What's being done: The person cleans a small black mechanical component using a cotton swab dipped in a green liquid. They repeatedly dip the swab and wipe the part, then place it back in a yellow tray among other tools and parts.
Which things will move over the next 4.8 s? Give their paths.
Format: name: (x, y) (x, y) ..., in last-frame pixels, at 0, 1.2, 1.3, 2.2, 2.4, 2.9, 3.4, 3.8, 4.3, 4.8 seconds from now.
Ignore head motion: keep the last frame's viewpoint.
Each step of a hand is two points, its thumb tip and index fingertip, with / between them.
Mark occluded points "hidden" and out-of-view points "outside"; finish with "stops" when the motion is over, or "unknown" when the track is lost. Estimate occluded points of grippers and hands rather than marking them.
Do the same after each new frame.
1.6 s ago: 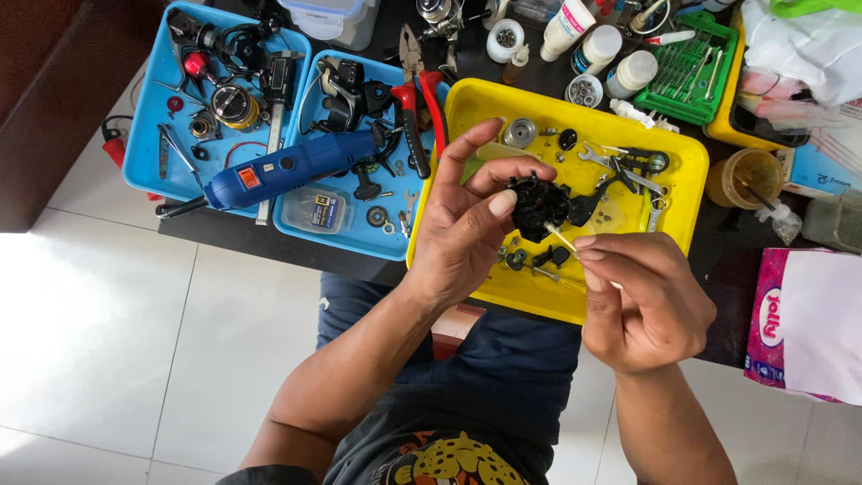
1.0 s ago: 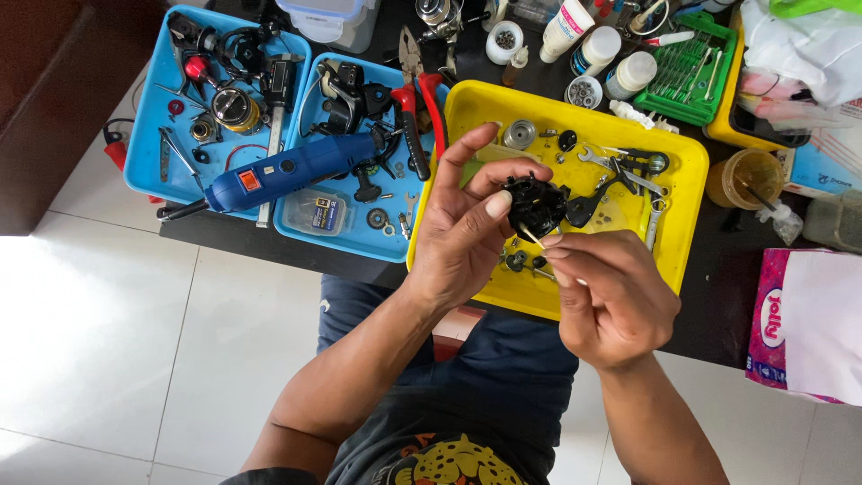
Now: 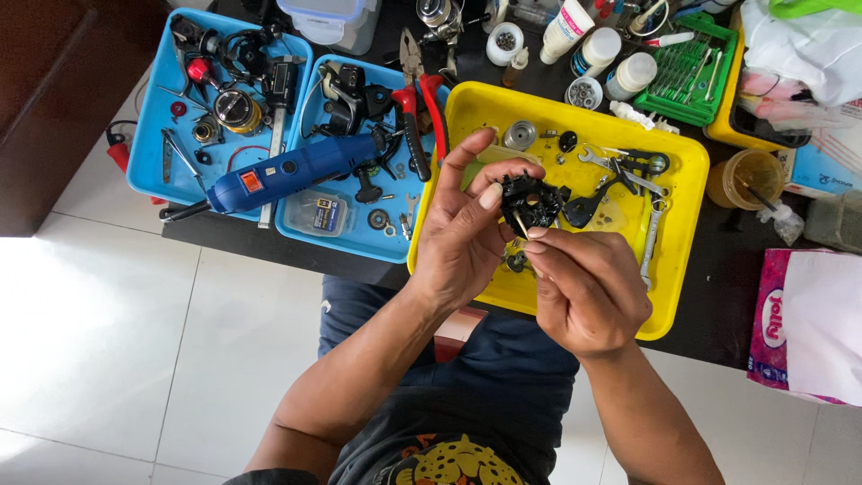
small black reel component: (531, 203) (525, 202) (523, 201) (510, 197) (509, 197) (514, 199) (513, 197) (514, 201) (515, 206) (519, 214)
cotton swab: (523, 228) (536, 225) (551, 227) (563, 226) (552, 226) (523, 217) (529, 218) (569, 226) stops
left hand: (496, 195)/(490, 137) (491, 191)/(485, 135) (488, 190)/(482, 133) (476, 185)/(476, 133) (478, 185)/(483, 137) (480, 185)/(482, 134) (479, 186)/(479, 132) (478, 184)/(477, 130) (489, 203)/(466, 119) (500, 210)/(480, 122)
right hand: (541, 275)/(531, 246) (556, 245)/(547, 234) (565, 242)/(559, 232) (585, 246)/(581, 233) (583, 249)/(578, 238) (542, 251)/(532, 230) (550, 248)/(540, 237) (586, 242)/(581, 230) (591, 230)/(585, 220) (575, 223)/(567, 217)

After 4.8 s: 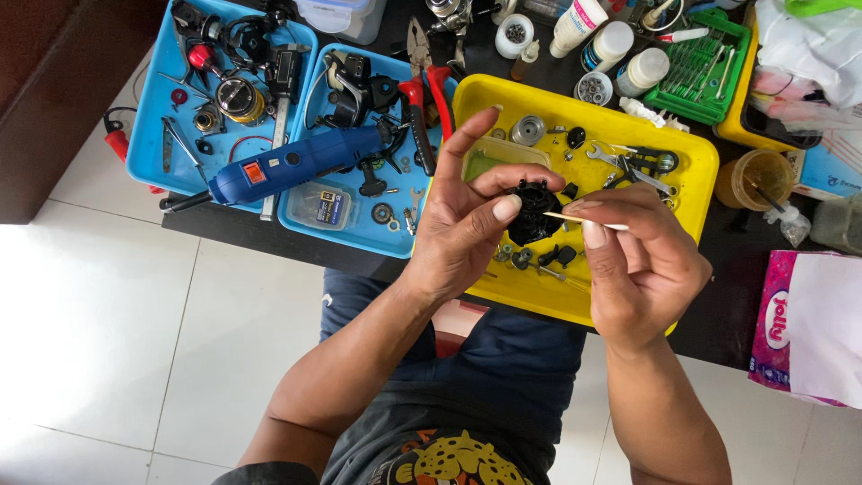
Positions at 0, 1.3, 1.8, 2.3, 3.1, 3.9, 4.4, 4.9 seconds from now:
small black reel component: (532, 212) (533, 202) (528, 199) (527, 190) (522, 184) (505, 180) (507, 191) (509, 194)
cotton swab: (583, 220) (586, 225) (577, 233) (580, 221) (577, 220) (554, 211) (571, 237) (557, 236)
left hand: (514, 207)/(494, 116) (501, 189)/(493, 113) (490, 192)/(484, 110) (494, 198)/(476, 109) (497, 198)/(466, 112) (482, 199)/(438, 130) (477, 210)/(444, 119) (496, 215)/(448, 145)
right hand: (590, 222)/(582, 216) (606, 227)/(601, 217) (593, 240)/(588, 231) (595, 227)/(597, 217) (584, 221)/(580, 213) (567, 221)/(564, 202) (589, 247)/(590, 241) (561, 236)/(553, 226)

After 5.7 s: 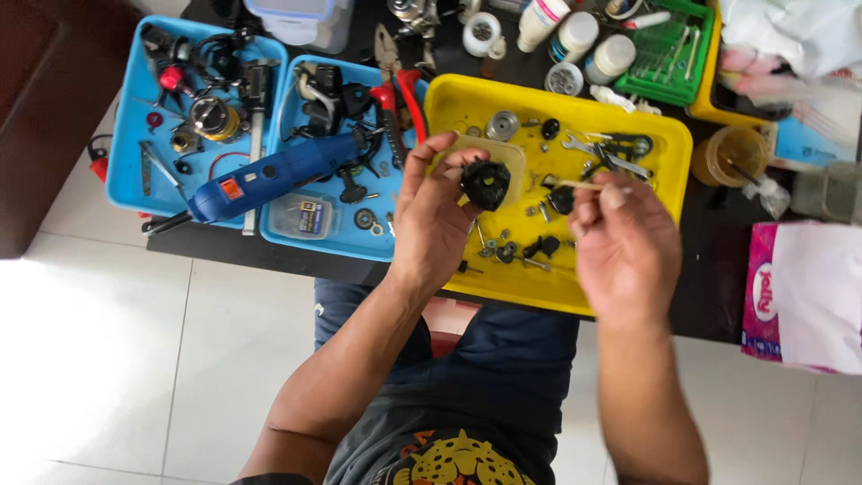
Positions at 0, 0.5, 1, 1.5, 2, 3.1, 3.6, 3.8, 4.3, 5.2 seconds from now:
small black reel component: (485, 183) (587, 255) hidden hidden hidden hidden (573, 221) (531, 183) (468, 175) (485, 174)
cotton swab: (582, 185) (640, 202) (620, 211) (600, 214) (602, 214) (607, 204) (654, 201) (623, 205) (535, 196) (505, 194)
left hand: (449, 172)/(443, 135) (597, 257)/(619, 233) (581, 268)/(600, 245) (578, 266)/(592, 243) (579, 265)/(593, 241) (576, 265)/(588, 242) (577, 217)/(608, 205) (501, 165)/(512, 133) (439, 185)/(413, 122) (469, 192)/(427, 138)
right hand: (614, 198)/(610, 176) (655, 206)/(654, 196) (638, 215)/(629, 210) (621, 219)/(614, 215) (625, 216)/(620, 218) (637, 212)/(629, 221) (657, 218)/(665, 209) (613, 221)/(623, 211) (536, 221)/(531, 209) (529, 209)/(523, 199)

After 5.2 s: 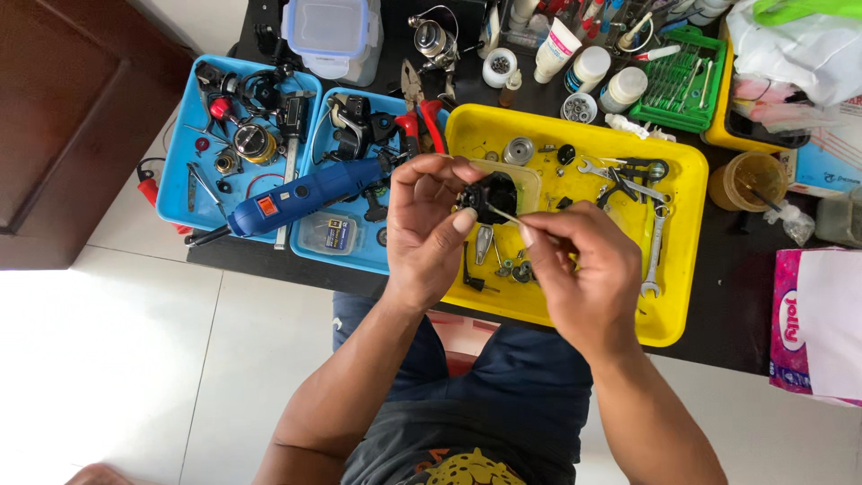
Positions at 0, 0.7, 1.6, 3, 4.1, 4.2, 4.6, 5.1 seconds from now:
small black reel component: (488, 197) (486, 197) (487, 199) (514, 224) stops
cotton swab: (506, 216) (503, 218) (555, 219) (566, 223) (543, 240) (542, 239) (547, 234) (542, 251)
left hand: (472, 213)/(435, 164) (460, 208)/(434, 143) (448, 196)/(444, 139) (518, 257)/(481, 183) (520, 262)/(488, 185) (519, 261)/(487, 186) (517, 267)/(483, 186) (513, 259)/(485, 188)
right hand: (529, 230)/(523, 220) (525, 229)/(518, 219) (577, 230)/(570, 219) (582, 236)/(573, 220) (567, 245)/(568, 240) (566, 245)/(570, 240) (567, 250)/(570, 242) (569, 264)/(570, 249)

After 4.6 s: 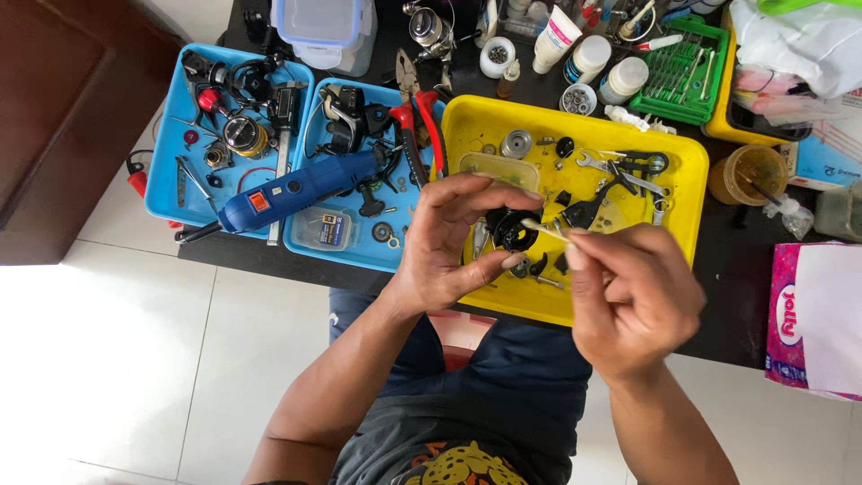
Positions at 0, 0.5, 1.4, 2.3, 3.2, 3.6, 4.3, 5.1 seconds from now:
small black reel component: (512, 226) (509, 225) (510, 228) (512, 226) (513, 225) (512, 226) (531, 262) (582, 281)
cotton swab: (548, 232) (543, 249) (560, 245) (545, 241) (553, 236) (537, 235) (611, 201) (631, 220)
left hand: (517, 265)/(482, 182) (513, 258)/(484, 184) (507, 258)/(478, 183) (511, 259)/(482, 181) (515, 256)/(487, 181) (522, 255)/(491, 178) (534, 280)/(544, 208) (591, 302)/(612, 253)
right hand: (568, 248)/(571, 240) (570, 263)/(571, 248) (594, 257)/(595, 242) (580, 257)/(584, 240) (584, 247)/(583, 235) (561, 242)/(564, 231) (639, 208)/(633, 208) (649, 227)/(648, 227)

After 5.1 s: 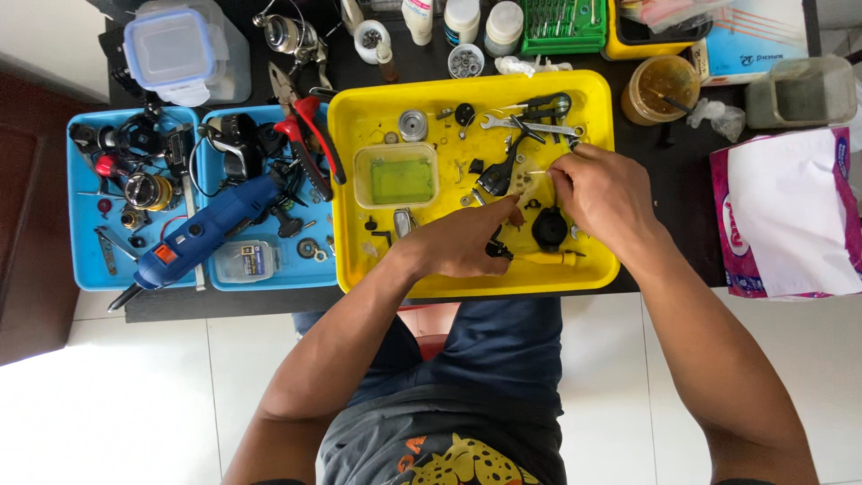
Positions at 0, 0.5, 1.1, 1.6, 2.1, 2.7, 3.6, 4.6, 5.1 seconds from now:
left hand: (507, 268)/(523, 211) (506, 263)/(517, 218) (507, 257)/(515, 215) (506, 261)/(517, 216) (508, 261)/(516, 213) (508, 264)/(518, 213) (493, 262)/(504, 215) stops

